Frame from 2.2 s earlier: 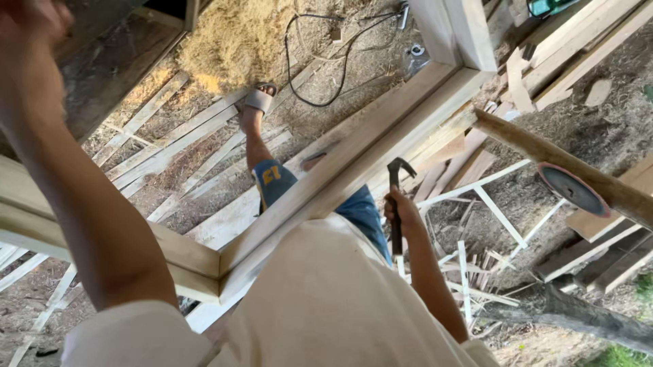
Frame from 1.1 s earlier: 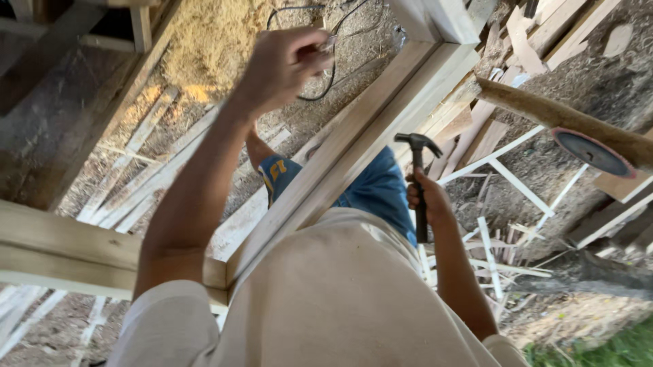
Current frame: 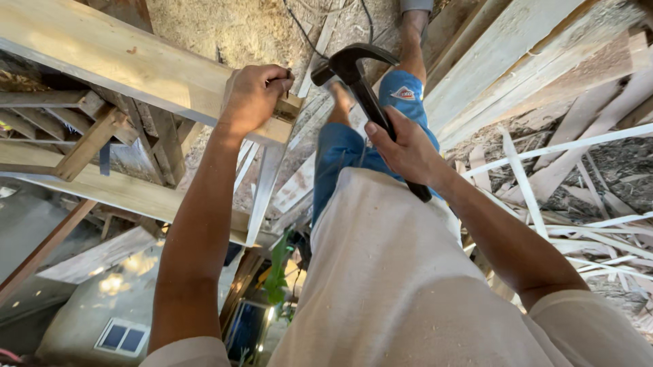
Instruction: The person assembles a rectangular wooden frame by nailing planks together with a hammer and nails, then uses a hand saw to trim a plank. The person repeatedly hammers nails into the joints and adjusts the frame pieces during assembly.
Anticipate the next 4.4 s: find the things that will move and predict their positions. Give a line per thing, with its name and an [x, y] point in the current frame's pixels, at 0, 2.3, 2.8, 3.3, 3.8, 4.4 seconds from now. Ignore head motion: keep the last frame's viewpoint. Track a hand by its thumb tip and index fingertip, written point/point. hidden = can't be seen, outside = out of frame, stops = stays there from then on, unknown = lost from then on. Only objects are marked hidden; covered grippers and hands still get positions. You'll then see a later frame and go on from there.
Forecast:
claw hammer: [371, 110] [469, 21] [482, 0] [475, 18] [446, 21] [349, 115]
rectangular wooden frame: [265, 183] [262, 200] [264, 205] [263, 209] [267, 210] [271, 201]
left hand: [295, 78]/[295, 78] [284, 159]/[269, 151] [287, 163]/[271, 153] [287, 165]/[272, 154] [288, 166]/[273, 158] [292, 167]/[272, 151]
right hand: [374, 119]/[381, 130] [445, 5]/outside outside outside [424, 27]/[425, 25] [358, 125]/[371, 126]

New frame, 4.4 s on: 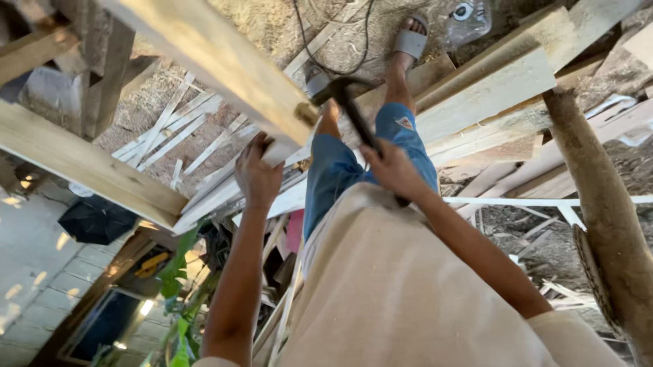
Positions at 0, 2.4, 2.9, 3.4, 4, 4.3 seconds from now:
claw hammer: [361, 127] [330, 204] [338, 204] [346, 221] [375, 223] [354, 223]
rectangular wooden frame: [225, 183] [280, 164] stops
right hand: [369, 140]/[377, 144] [334, 192]/[322, 201] [346, 193]/[330, 202] [352, 219]/[337, 219] [370, 227]/[361, 225] [333, 225]/[333, 232]

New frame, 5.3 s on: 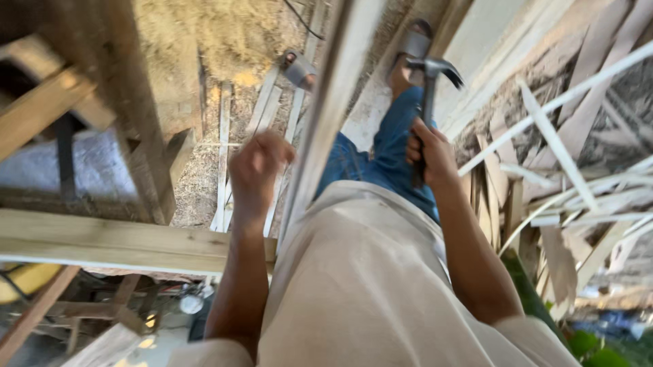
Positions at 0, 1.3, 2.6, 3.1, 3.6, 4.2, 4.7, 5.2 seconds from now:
claw hammer: [426, 112] hidden [446, 62] [523, 74] [452, 60] outside outside outside
rectangular wooden frame: [321, 112] [321, 112] [321, 112] [288, 161] [279, 170] [288, 142] [313, 113] [289, 86]
small metal nail: hidden hidden [456, 63] outside hidden hidden hidden outside
left hand: [292, 146]/[295, 150] [283, 25]/[258, 23] [456, 68]/[462, 52] outside outside outside outside outside

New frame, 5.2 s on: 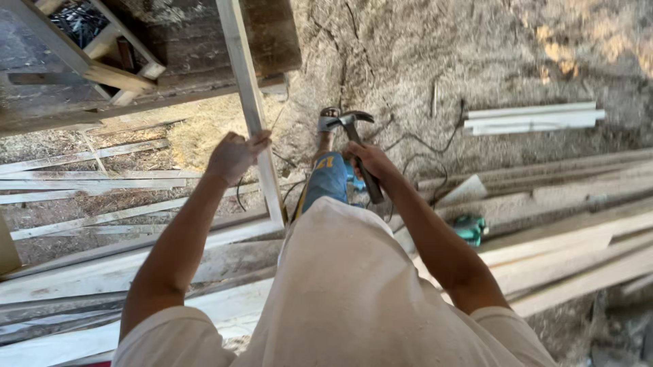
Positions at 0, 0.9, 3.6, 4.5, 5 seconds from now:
claw hammer: [360, 151] [263, 42] [263, 42] [263, 42] hidden
hand saw with yellow handle: hidden hidden outside outside [417, 117]
rectangular wooden frame: [230, 229] [109, 289] stops
small metal nail: [276, 120] hidden [390, 221] [171, 173] hidden
left hand: [255, 149]/[272, 139] [294, 60]/[287, 53] [395, 221]/[395, 224] [172, 167]/[180, 174] unknown
right hand: [350, 143]/[347, 155] [358, 13]/[365, 25] outside outside [457, 159]/[448, 168]

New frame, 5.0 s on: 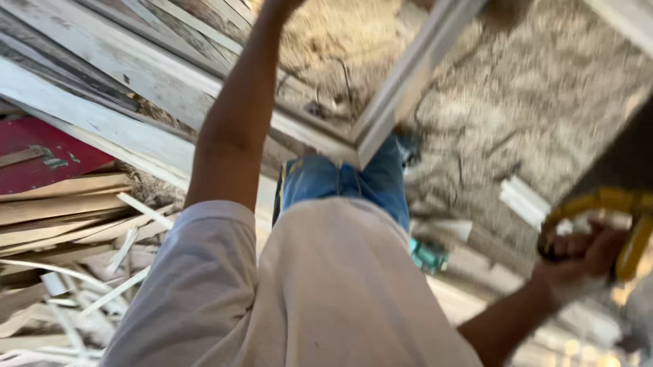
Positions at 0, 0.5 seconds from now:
hand saw with yellow handle: [622, 173] [507, 133]
right hand: [622, 239]/[591, 235] [540, 225]/[495, 198]

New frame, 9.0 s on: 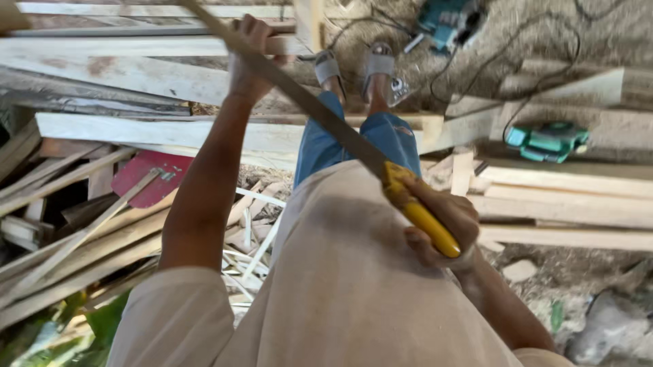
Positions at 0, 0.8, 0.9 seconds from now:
rectangular wooden frame: [153, 43] [133, 45] [126, 43]
left hand: [288, 52]/[279, 32] [146, 52]/[140, 46] [104, 43]/[99, 39]
right hand: [405, 212]/[411, 171] outside unknown

